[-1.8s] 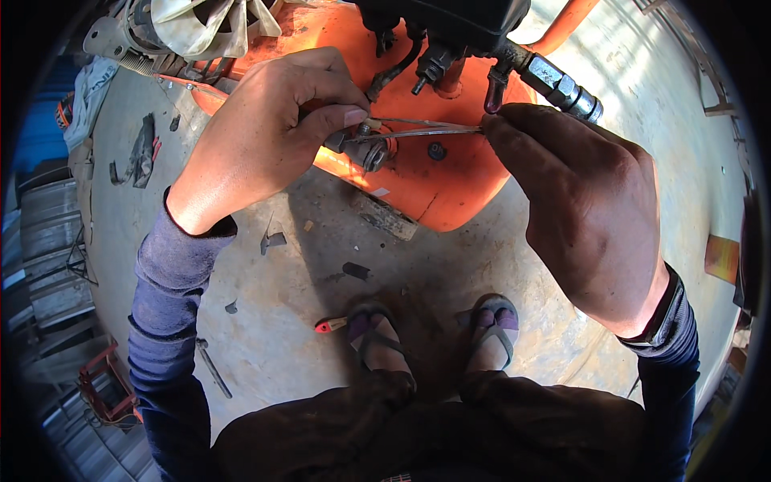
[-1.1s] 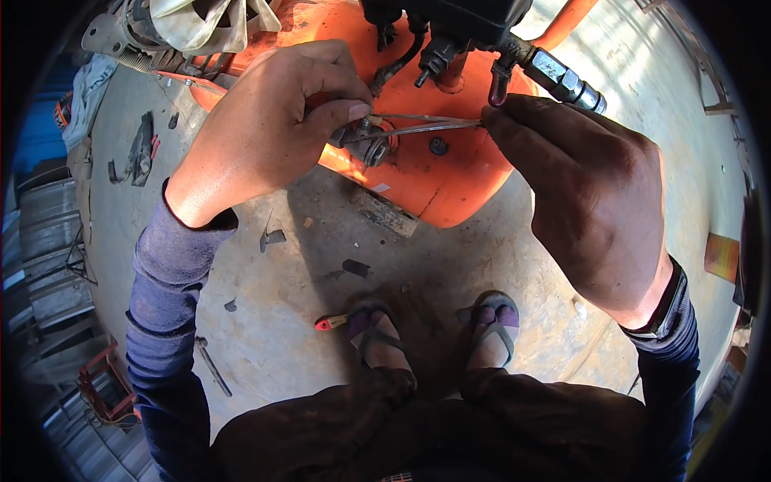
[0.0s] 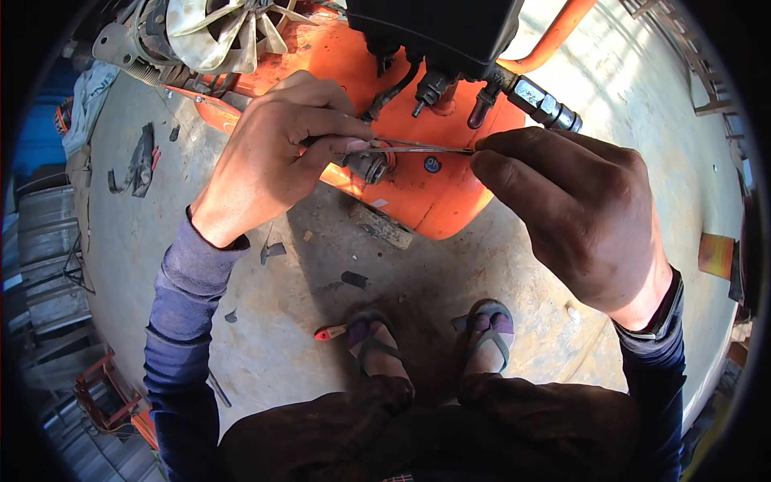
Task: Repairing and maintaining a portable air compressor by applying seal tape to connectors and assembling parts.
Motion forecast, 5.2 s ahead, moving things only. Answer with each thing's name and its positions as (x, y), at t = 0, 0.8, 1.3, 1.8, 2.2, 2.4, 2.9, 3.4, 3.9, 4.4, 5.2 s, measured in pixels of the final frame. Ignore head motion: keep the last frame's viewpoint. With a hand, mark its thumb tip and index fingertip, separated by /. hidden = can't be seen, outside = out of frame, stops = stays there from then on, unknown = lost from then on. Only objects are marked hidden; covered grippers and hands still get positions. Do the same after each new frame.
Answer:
metal scissors with grey handles: (470, 151) (513, 215) (516, 167) (510, 173) (497, 144) (480, 123) (469, 115) (467, 111) (463, 108) (459, 103) (453, 113)
left hand: (343, 140)/(363, 126) (343, 144)/(359, 134) (347, 138)/(362, 131) (355, 133)/(366, 129) (357, 136)/(367, 132) (357, 138)/(366, 132) (357, 135)/(369, 115) (348, 132)/(370, 101) (354, 134)/(358, 109) (361, 130)/(360, 107) (358, 135)/(364, 124)
right hand: (541, 180)/(505, 163) (546, 217)/(555, 183) (546, 150)/(528, 115) (537, 179)/(518, 139) (534, 150)/(511, 117) (540, 131)/(510, 99) (528, 119)/(504, 94) (520, 113)/(507, 90) (520, 102)/(506, 80) (538, 115)/(510, 59) (523, 114)/(497, 80)

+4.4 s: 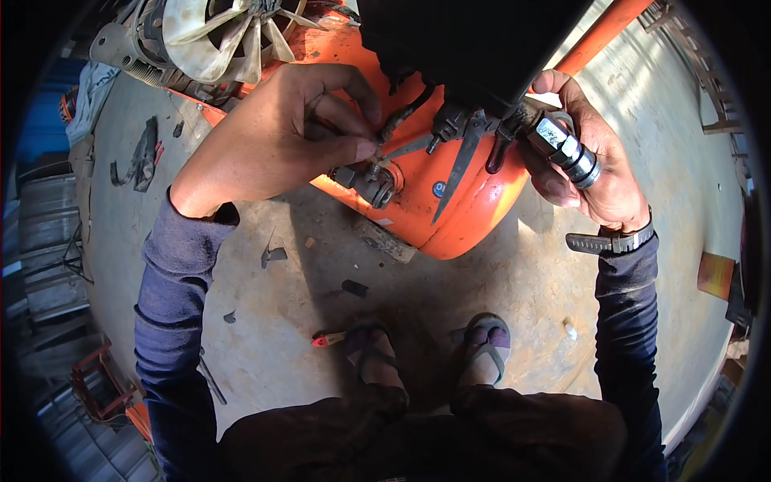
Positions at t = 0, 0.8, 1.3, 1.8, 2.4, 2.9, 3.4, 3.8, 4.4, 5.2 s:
metal scissors with grey handles: (475, 128) (468, 137) (488, 181) (485, 174) (481, 167) (475, 151) (484, 162) (478, 158) (472, 138) (465, 133)
left hand: (369, 151)/(369, 126) (367, 155)/(373, 144) (367, 155)/(374, 140) (367, 157)/(367, 148) (361, 151)/(371, 142) (362, 154)/(373, 142) (360, 158)/(371, 141) (362, 155)/(377, 143) (357, 158)/(378, 145) (362, 153)/(377, 138)
right hand: (556, 149)/(531, 82) (540, 143)/(515, 103) (513, 184)/(500, 172) (508, 179)/(493, 161) (503, 172)/(490, 154) (500, 150)/(490, 142) (507, 167)/(491, 146) (501, 160)/(489, 140) (499, 142)/(480, 118) (523, 103)/(488, 125)

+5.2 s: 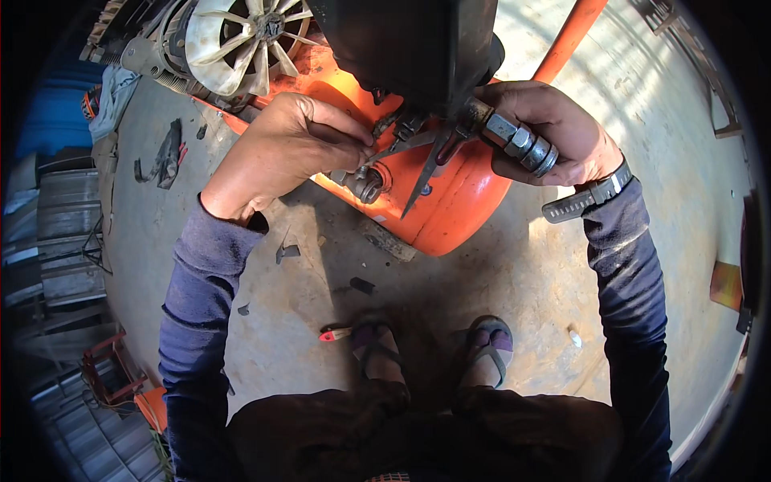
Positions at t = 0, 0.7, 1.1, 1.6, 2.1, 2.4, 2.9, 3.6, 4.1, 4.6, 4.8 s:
metal scissors with grey handles: (443, 135) (513, 150) (588, 225) (598, 153) (555, 104) (565, 90) (495, 81) (518, 105) (529, 100) (580, 137) (573, 126)
short black tube with brass nut: (387, 122) (387, 122) (387, 122) (387, 122) (387, 122) (387, 122) (387, 122) (391, 106) stops
left hand: (356, 155)/(370, 142) (355, 159)/(370, 143) (352, 158)/(366, 134) (341, 151)/(344, 115) (349, 135)/(349, 111) (349, 137)/(349, 121) (378, 109)/(372, 92) (376, 105)/(373, 88) (371, 97)/(369, 87) (374, 107)/(367, 85) (373, 107)/(365, 86)
right hand: (498, 104)/(464, 127) (557, 139)/(518, 145) (594, 225)/(587, 216) (603, 139)/(584, 98) (557, 117)/(549, 73) (579, 92)/(579, 66) (517, 56)/(512, 59) (540, 81)/(532, 78) (577, 86)/(546, 69) (651, 117)/(594, 116) (647, 109)/(596, 127)

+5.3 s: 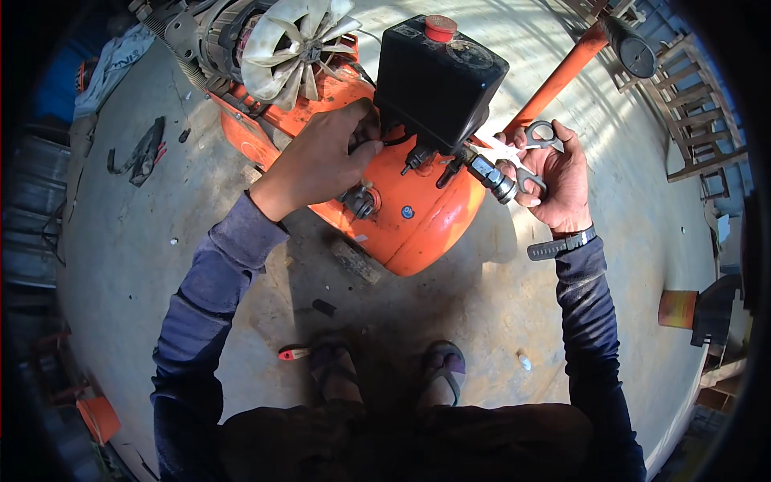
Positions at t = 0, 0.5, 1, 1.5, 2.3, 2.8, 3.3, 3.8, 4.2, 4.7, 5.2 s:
metal scissors with grey handles: (506, 153) (481, 139) (430, 137) (430, 138) (428, 140) (422, 152) (417, 157) (418, 160) (417, 162) (412, 156) (412, 156)
short black tube with brass nut: (387, 142) (386, 139) (385, 141) (387, 144) (384, 145) (376, 157) (372, 161) stops
left hand: (377, 144)/(369, 132) (372, 137)/(375, 128) (372, 135)/(371, 125) (370, 144)/(379, 136) (364, 153)/(375, 135) (353, 193)/(351, 164) (355, 198)/(358, 156) (353, 204)/(351, 162) (357, 201)/(356, 163) (358, 194)/(354, 154) (348, 195)/(352, 164)
right hand: (559, 120)/(527, 143) (516, 112)/(490, 127) (473, 125)/(463, 125) (495, 124)/(489, 128) (459, 142)/(448, 156) (467, 144)/(446, 133) (468, 165)/(445, 134) (462, 174)/(434, 151) (455, 150)/(432, 122) (466, 151)/(451, 122) (458, 151)/(448, 128)

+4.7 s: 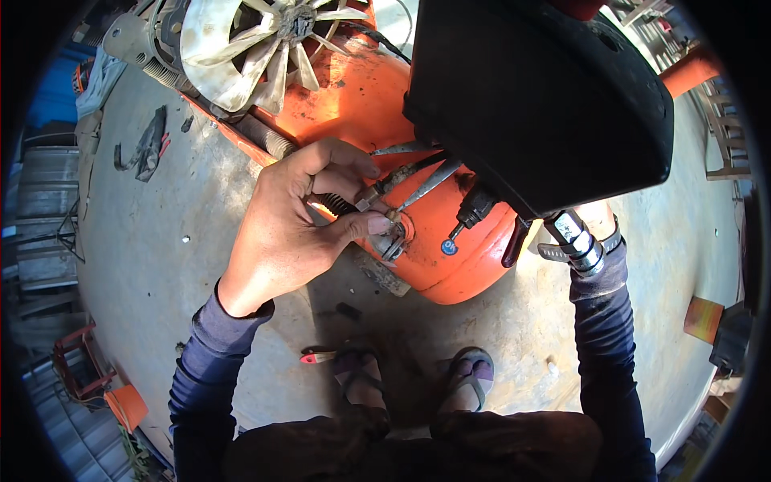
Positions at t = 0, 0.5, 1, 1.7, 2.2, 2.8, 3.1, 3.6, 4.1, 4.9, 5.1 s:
metal scissors with grey handles: (458, 159) (459, 160) (460, 159) (464, 164) (469, 156) (473, 159) (478, 160) (483, 168) (463, 167) (459, 173) (457, 170)
short black tube with brass nut: (400, 174) (400, 173) (399, 172) (403, 177) (401, 157) (403, 161) (409, 181) (412, 188) (406, 187) stops
left hand: (387, 219)/(380, 165) (373, 220)/(377, 178) (373, 219)/(382, 164) (373, 221)/(371, 201) (367, 184)/(373, 163) (370, 192)/(371, 164) (376, 221)/(374, 191) (380, 229)/(363, 215) (379, 225)/(369, 208) (371, 225)/(376, 206) (367, 225)/(372, 206)
right hand: (528, 157)/(511, 116) (519, 157)/(508, 126) (524, 159)/(507, 133) (525, 160)/(505, 147) (527, 174)/(502, 162) (525, 166)/(509, 157) (529, 176)/(520, 175) (517, 218)/(509, 227) (510, 157)/(502, 174) (524, 143)/(531, 179) (532, 168)/(537, 202)

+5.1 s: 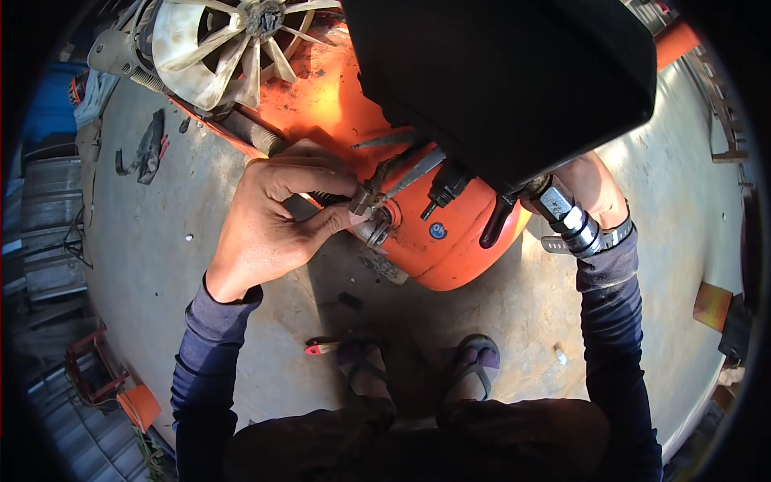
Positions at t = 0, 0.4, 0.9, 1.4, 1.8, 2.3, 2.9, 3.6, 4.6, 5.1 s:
right hand: (521, 145)/(529, 180) (481, 86)/(489, 113) (490, 103)/(494, 126) (481, 102)/(481, 120) (491, 115)/(487, 131) (492, 118)/(485, 129) (506, 132)/(494, 137) (507, 137)/(491, 141) (506, 136)/(504, 147) (505, 135)/(497, 147)

